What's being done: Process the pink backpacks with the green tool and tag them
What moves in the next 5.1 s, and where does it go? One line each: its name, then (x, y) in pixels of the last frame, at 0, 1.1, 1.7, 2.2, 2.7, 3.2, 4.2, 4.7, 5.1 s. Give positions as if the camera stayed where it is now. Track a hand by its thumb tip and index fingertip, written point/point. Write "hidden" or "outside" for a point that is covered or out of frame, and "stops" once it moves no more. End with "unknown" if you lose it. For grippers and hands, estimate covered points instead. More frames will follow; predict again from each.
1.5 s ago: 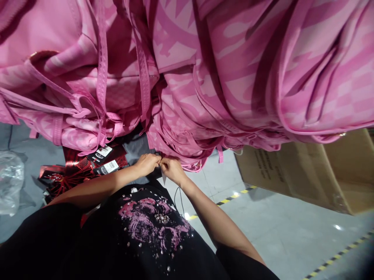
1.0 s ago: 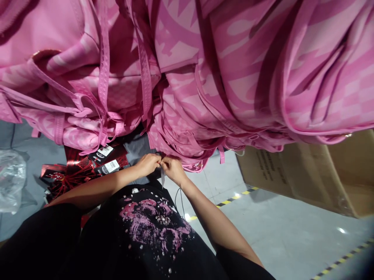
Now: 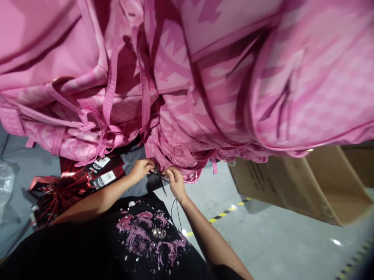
left hand: (152, 166)/(155, 168) (155, 164)/(157, 164) (161, 167)/(161, 167) (162, 171)/(160, 171) (161, 172)/(160, 173) (161, 170)/(160, 174) (159, 173)/(160, 173) (159, 173)/(161, 175) (159, 174)/(159, 176)

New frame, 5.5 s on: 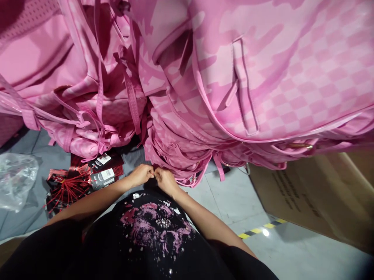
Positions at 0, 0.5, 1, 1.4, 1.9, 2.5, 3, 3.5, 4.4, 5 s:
black hang tag with red string: (151, 184) (151, 185) (151, 184) (154, 184) (155, 184) (161, 186) (160, 186) (160, 186) (161, 186) hidden
left hand: (152, 176)/(153, 178) (150, 176)/(151, 179) (149, 176)/(151, 178) (151, 176)/(153, 177) (154, 178)/(154, 178) (158, 179)/(157, 177) (158, 180)/(157, 179) (157, 180)/(157, 181) (155, 180)/(156, 181) (64, 177)/(49, 176)
right hand: (158, 176)/(154, 177) (157, 177)/(154, 178) (157, 177)/(154, 178) (156, 176)/(154, 177) (156, 176)/(156, 175) (157, 175)/(160, 174) (156, 176)/(160, 175) (155, 177)/(159, 175) (157, 176)/(159, 174) (127, 171)/(124, 169)

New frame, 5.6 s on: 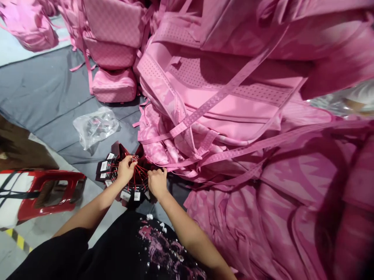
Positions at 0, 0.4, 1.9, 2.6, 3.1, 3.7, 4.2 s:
black hang tag with red string: (152, 193) (178, 205) (185, 225) (187, 225) (194, 226) (198, 217) (203, 226)
left hand: (136, 161)/(135, 158) (154, 167)/(149, 156) (205, 208)/(204, 210) (203, 215)/(208, 216) (203, 211)/(208, 210) (209, 206)/(210, 207) (213, 223)/(211, 224)
right hand: (153, 177)/(150, 178) (184, 207)/(180, 208) (210, 224)/(209, 221) (213, 233)/(209, 231) (213, 230)/(208, 222) (218, 233)/(211, 225) (221, 233)/(214, 227)

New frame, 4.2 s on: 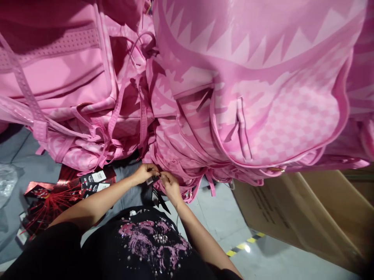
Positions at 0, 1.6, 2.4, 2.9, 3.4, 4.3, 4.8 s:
black hang tag with red string: (154, 181) hidden hidden (160, 187) (155, 192) (146, 199) (147, 202)
right hand: (163, 175)/(160, 174) (153, 178)/(157, 177) (165, 179)/(162, 175) (167, 178)/(164, 175) stops

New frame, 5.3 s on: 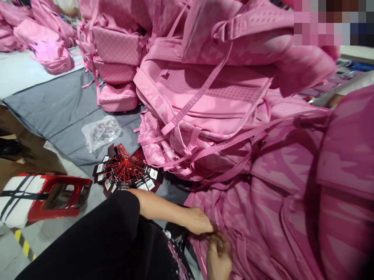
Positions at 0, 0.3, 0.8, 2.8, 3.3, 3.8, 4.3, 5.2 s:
black hang tag with red string: (179, 233) (180, 232) (193, 227) stops
black hang tag with red string: hidden hidden (144, 187) (199, 219) (208, 222) (218, 224) (216, 228) (208, 229)
bundle of black and red hang tags: (124, 170) (124, 170) (124, 172) (142, 173) stops
left hand: (203, 229)/(203, 231) (204, 226)/(208, 224) (131, 158)/(124, 150) unknown
right hand: (213, 235)/(215, 233) (215, 235)/(217, 232) (154, 174)/(149, 171) (235, 238)/(232, 231) (252, 250)/(246, 242) (249, 237)/(238, 227) (241, 235)/(231, 229) (231, 237)/(226, 237)

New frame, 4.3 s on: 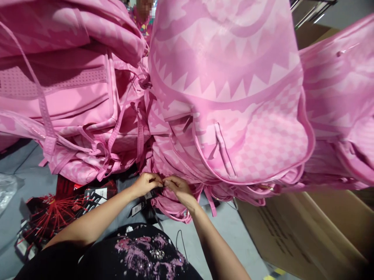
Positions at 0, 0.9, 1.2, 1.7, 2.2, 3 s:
left hand: (161, 183)/(163, 184) (158, 184)/(161, 185) (156, 184)/(159, 186) (155, 182)/(160, 182) (154, 182)/(157, 180) (157, 183)/(161, 184)
right hand: (167, 181)/(163, 182) (166, 186)/(164, 189) (164, 185)/(162, 187) (162, 186)/(162, 187) (161, 184)/(160, 179) (167, 184)/(165, 180)

